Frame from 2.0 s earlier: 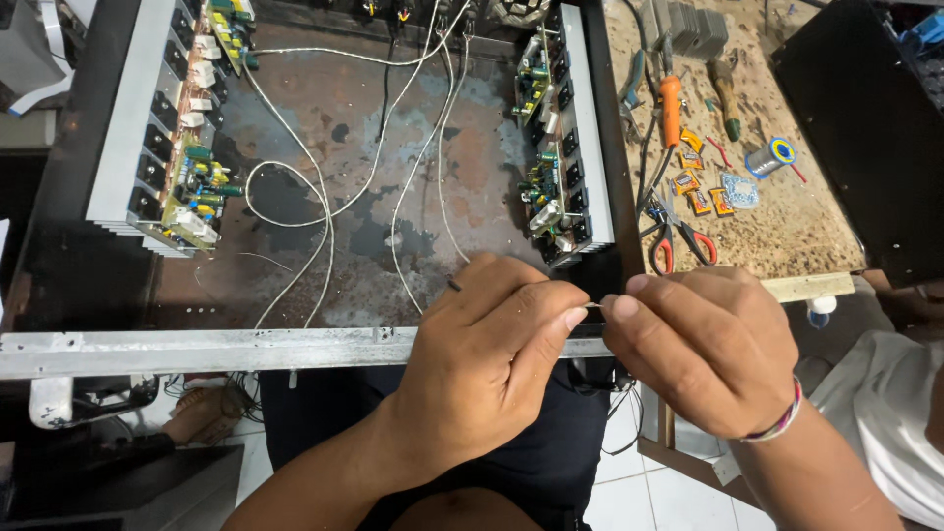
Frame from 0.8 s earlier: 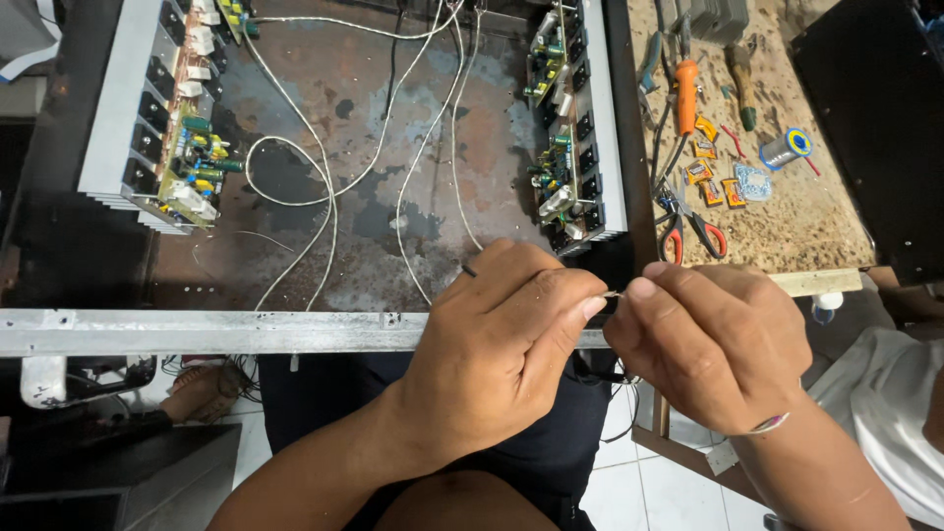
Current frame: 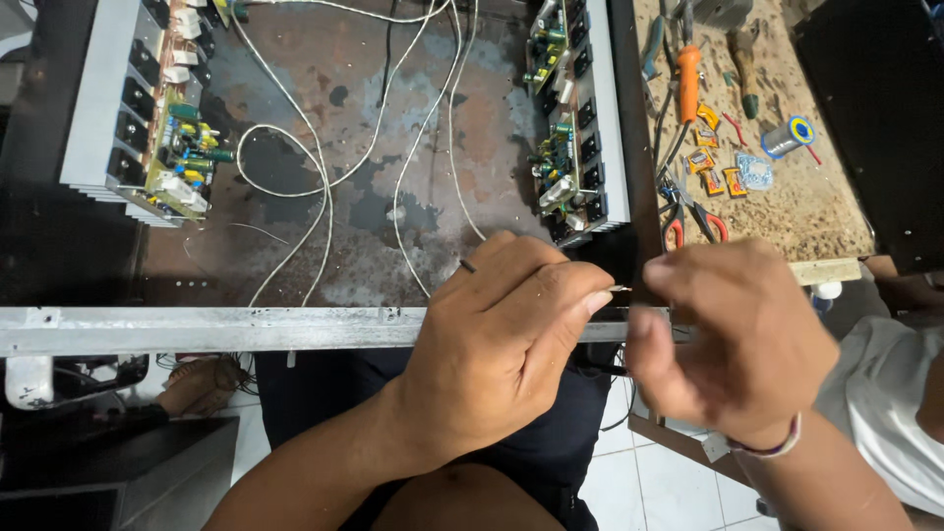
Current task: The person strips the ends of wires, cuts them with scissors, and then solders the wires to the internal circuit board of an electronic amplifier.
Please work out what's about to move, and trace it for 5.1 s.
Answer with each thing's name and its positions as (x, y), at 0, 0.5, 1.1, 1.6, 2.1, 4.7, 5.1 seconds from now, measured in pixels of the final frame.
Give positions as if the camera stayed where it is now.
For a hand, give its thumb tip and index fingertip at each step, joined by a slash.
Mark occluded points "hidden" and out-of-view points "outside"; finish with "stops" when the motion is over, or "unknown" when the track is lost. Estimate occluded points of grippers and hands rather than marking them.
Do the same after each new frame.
orange-handled soldering iron: (689, 58) (689, 58) (689, 58) (689, 58) (685, 56) (857, 354) (867, 354)
white cable with stripped end: (456, 184) (457, 186) (454, 186) (503, 199) (471, 211) (617, 219) (617, 219)
left hand: (594, 290)/(603, 287) (603, 300)/(610, 292) (600, 291)/(609, 287) (602, 396)/(601, 387) (564, 362)/(571, 352) (696, 347)/(706, 287) (671, 349)/(715, 267)
right hand: (647, 312)/(665, 273) (680, 280)/(667, 322) (605, 324)/(634, 311) (811, 147)/(807, 169) (673, 80)/(700, 68) (834, 410)/(819, 390) (840, 407)/(840, 374)

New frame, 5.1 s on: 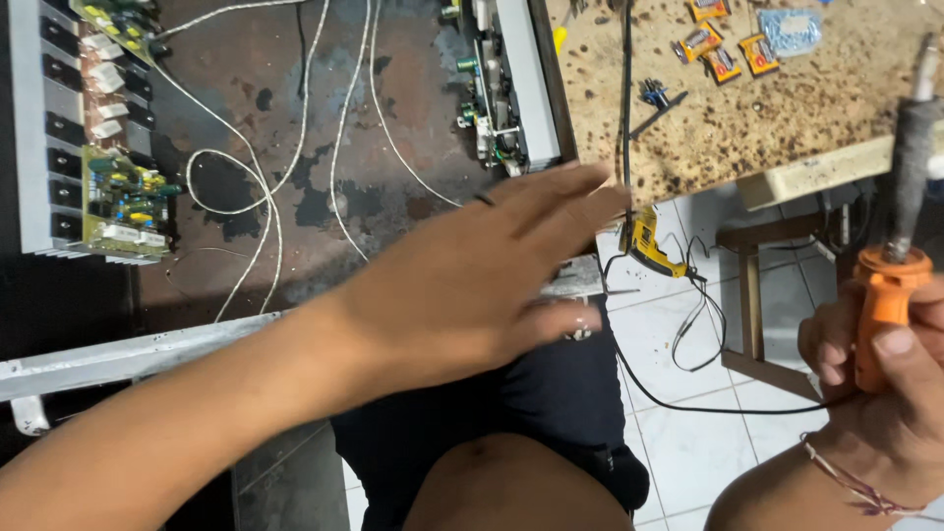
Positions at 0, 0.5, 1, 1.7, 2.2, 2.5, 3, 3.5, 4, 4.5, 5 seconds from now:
orange-handled soldering iron: (894, 265) (851, 323) (846, 317) (841, 309) (855, 226) (878, 209) (877, 214) (870, 217) (853, 228) (837, 228) (860, 231)
white cable with stripped end: (413, 174) (416, 184) (362, 200) (372, 119) (468, 16) (471, 95) (480, 70) (477, 80) (501, 101) (502, 126) (502, 126)
white cable with stripped end: (338, 140) (338, 140) (340, 173) (377, 134) (480, 58) (479, 115) (486, 105) (479, 95) (493, 120) (488, 107) (488, 107)
left hand: (574, 307)/(612, 195) (407, 213)/(437, 199) (344, 121)/(362, 94) (355, 79)/(329, 89) (480, 4)/(479, 26) (497, 87)/(492, 85) (509, 192)/(513, 157) (473, 42)/(487, 67) (507, 134)/(513, 87) (384, 176)/(411, 76) (327, 189)/(309, 180)
right hand: (889, 338)/(893, 292) (870, 311)/(849, 253) (827, 356)/(825, 338) (821, 331)/(837, 319) (858, 262)/(832, 253) (858, 266)/(859, 243) (854, 268)/(846, 251) (851, 261)/(848, 257) (835, 271)/(834, 264) (826, 271)/(829, 268) (832, 299)/(851, 268)

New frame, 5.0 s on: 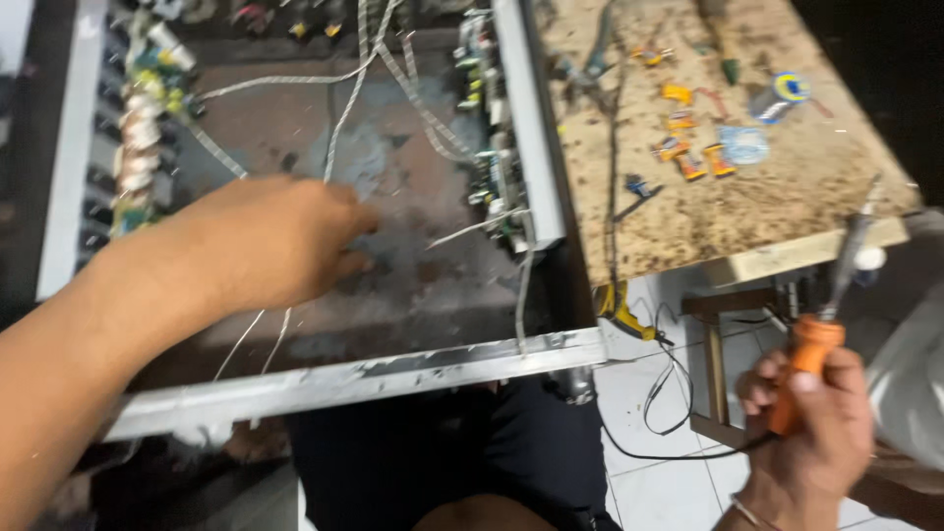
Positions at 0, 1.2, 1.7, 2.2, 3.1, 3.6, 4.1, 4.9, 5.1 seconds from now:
orange-handled soldering iron: (820, 327) hidden hidden (815, 362) (730, 368) (873, 446) (834, 453) (715, 429) (719, 429)
short piece of solder wire: hidden hidden hidden (308, 296) (489, 417) (497, 405) (498, 410) stops
left hand: (359, 262)/(341, 252) (293, 131)/(301, 141) (212, 298)/(216, 300) (260, 261)/(250, 259) (441, 439)/(453, 430) (444, 400)/(446, 417) (443, 398)/(461, 421) (448, 400)/(468, 418) (445, 397)/(468, 417)

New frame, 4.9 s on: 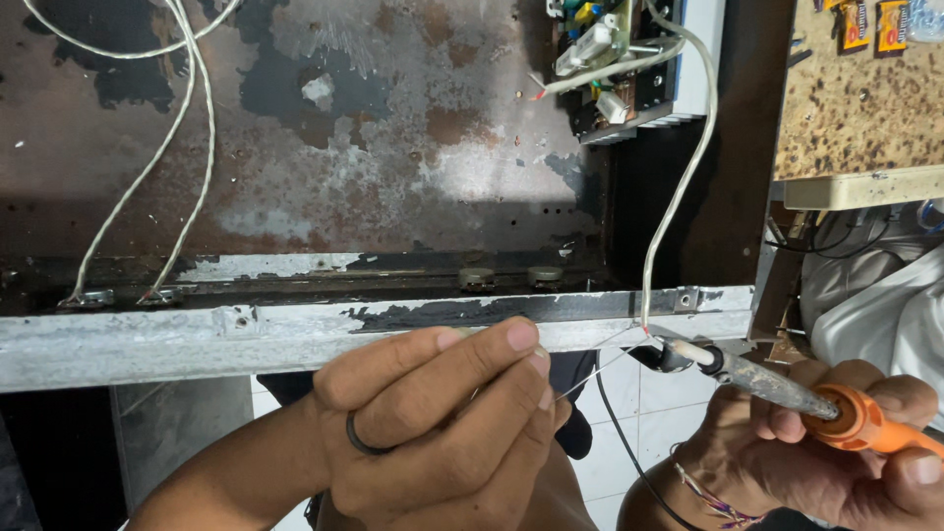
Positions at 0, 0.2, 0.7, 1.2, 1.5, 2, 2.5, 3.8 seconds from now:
orange-handled soldering iron: (833, 413) (833, 411) (830, 410) (829, 407) (828, 406) (828, 407) (831, 428) (853, 439)
short piece of solder wire: (581, 382) (581, 380) (585, 375) (589, 372) (590, 371) (592, 363) stops
left hand: (537, 388)/(557, 409) (534, 384)/(557, 407) (536, 383)/(559, 409) (538, 375)/(566, 402) (539, 380)/(565, 405) (543, 369)/(580, 386) (542, 372)/(576, 395) (479, 369)/(582, 397)
right hand: (911, 464)/(869, 423) (909, 463)/(867, 414) (901, 455)/(863, 410) (905, 456)/(859, 409) (904, 454)/(861, 405) (903, 458)/(858, 409) (910, 480)/(852, 442) (915, 503)/(870, 464)

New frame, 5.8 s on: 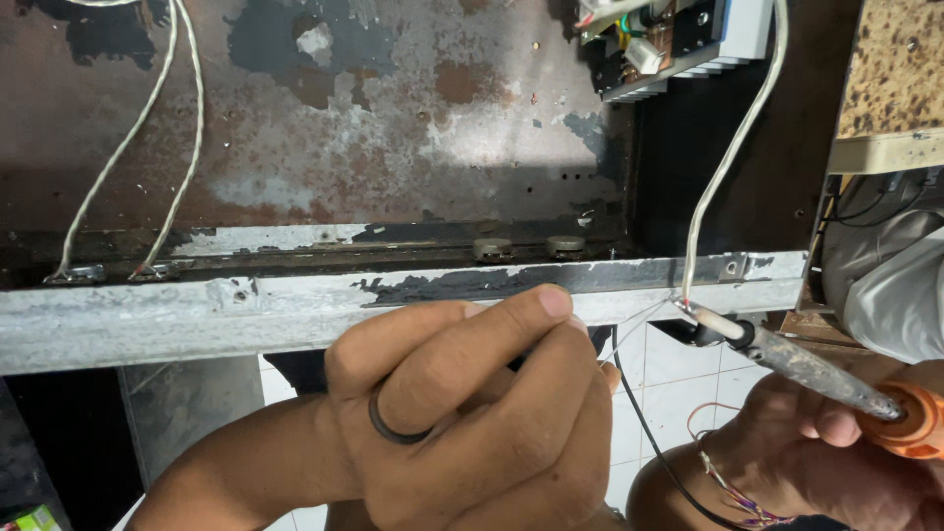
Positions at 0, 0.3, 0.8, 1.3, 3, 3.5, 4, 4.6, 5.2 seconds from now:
orange-handled soldering iron: (885, 410) (888, 410) (880, 403) (875, 399) (878, 415) (898, 432) (864, 466) (851, 447) (844, 440)
white cable with stripped end: (780, 30) (780, 30) (780, 30) (780, 30) (780, 30) (855, 61) (871, 98) (838, 100) (822, 104)
short piece of solder wire: (625, 338) (631, 337) (637, 332) (640, 332) (653, 326) hidden hidden hidden hidden
left hand: (503, 343)/(611, 382) (495, 336)/(614, 377) (535, 348)/(626, 392) (505, 341)/(629, 379) (581, 337)/(642, 370) (674, 358)/(679, 358) (644, 352)/(640, 365) (634, 337)/(623, 359) (627, 334)/(611, 359)
right hand: outside/(905, 430) outside/(889, 431) outside/(885, 418) (943, 459)/(888, 430) (856, 410)/(928, 457) (731, 482)/outside outside/(839, 458) (906, 501)/(845, 459) (898, 498)/(836, 444)

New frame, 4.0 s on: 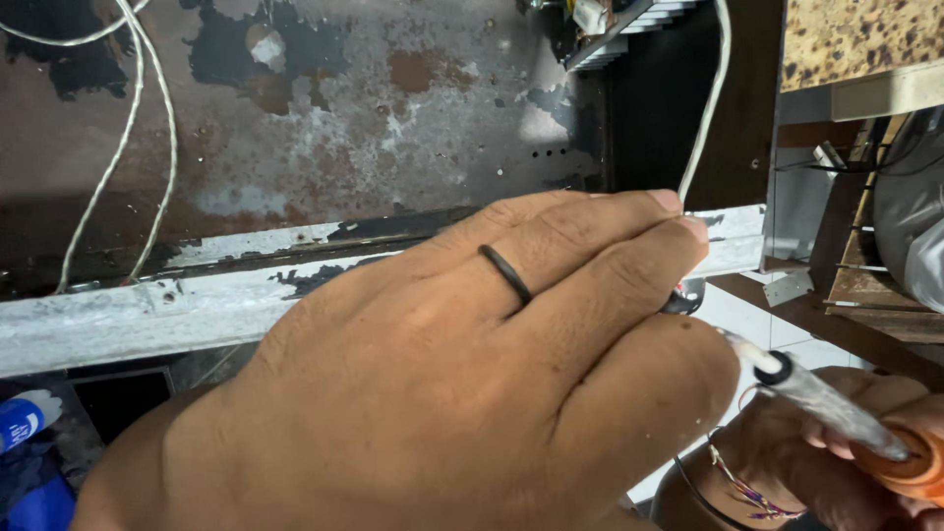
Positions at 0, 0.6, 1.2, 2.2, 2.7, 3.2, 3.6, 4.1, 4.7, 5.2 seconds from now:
orange-handled soldering iron: (888, 442) (859, 422) (856, 414) (863, 410) (899, 420) (860, 324) (869, 358) (856, 372) (866, 383) (857, 383)
white cable with stripped end: (726, 37) (718, 44) (718, 50) (722, 42) outside outside stops
white cable with stripped end: hidden hidden hidden hidden hidden outside (594, 7) outside outside outside
left hand: (541, 332)/(558, 345) (555, 318)/(557, 341) (564, 315)/(554, 341) (573, 314)/(551, 337) (553, 278)/(524, 300) outside (470, 152)/(432, 201) (492, 385)/(499, 385) (395, 216)/(373, 239) (382, 160)/(349, 195)
right hand: (900, 517)/(863, 435) (916, 479)/(857, 435) (914, 476)/(850, 419) (925, 483)/(858, 420) outside/(934, 369) (875, 396)/(871, 370) (902, 424)/(911, 374) (891, 430)/(903, 351) (920, 435)/(903, 380) (901, 461)/(903, 371)

